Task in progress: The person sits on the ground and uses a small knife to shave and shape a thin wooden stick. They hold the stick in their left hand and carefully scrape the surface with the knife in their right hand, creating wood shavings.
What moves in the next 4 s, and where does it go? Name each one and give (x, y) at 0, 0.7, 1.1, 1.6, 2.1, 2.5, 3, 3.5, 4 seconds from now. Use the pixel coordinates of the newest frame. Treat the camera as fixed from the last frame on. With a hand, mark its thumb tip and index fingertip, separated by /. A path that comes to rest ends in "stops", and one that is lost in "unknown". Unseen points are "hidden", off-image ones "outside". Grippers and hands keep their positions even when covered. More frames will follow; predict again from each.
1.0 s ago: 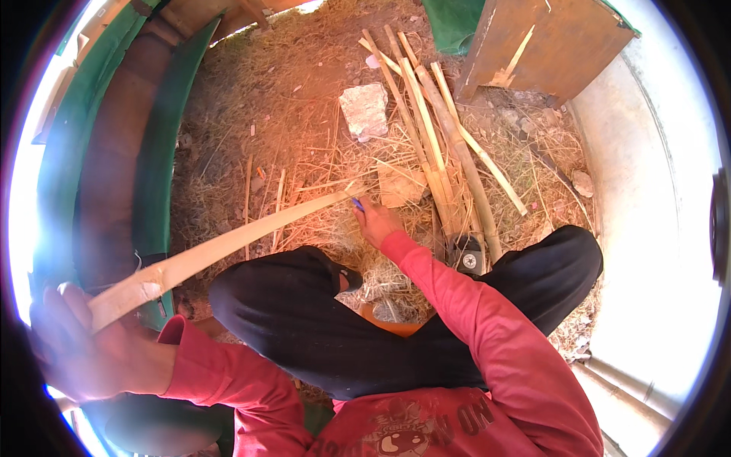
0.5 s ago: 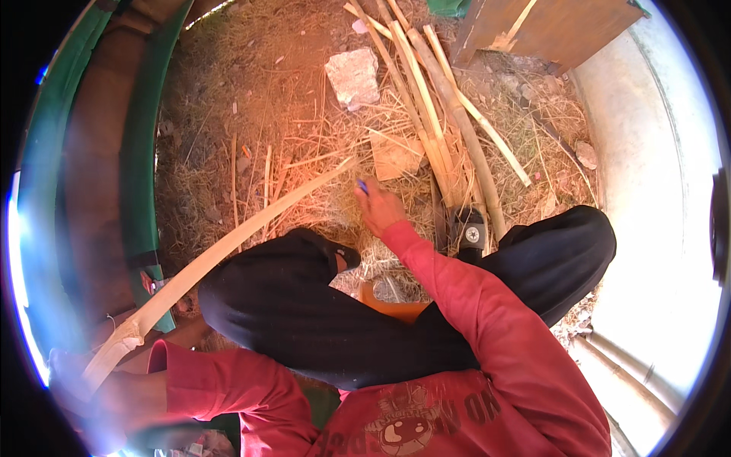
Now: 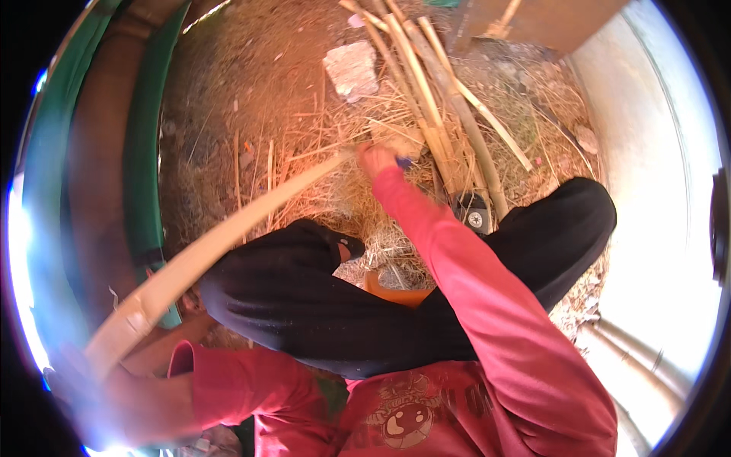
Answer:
long flat bamboo strip: hidden (217, 263) (222, 260) (221, 287) (193, 330) (190, 306) (201, 313) (203, 314) (209, 313)
small blue-handled knife: (401, 162) (353, 168) (377, 141) (291, 221) (294, 212) (372, 164) (345, 180) (317, 197) (303, 212)
right hand: (368, 158)/(371, 150) (357, 176)/(366, 173) (370, 146)/(379, 149) (300, 237)/(309, 227) (308, 223)/(316, 210) (376, 186)/(379, 177) (379, 194)/(377, 186) (333, 210)/(337, 195) (308, 221)/(314, 209)

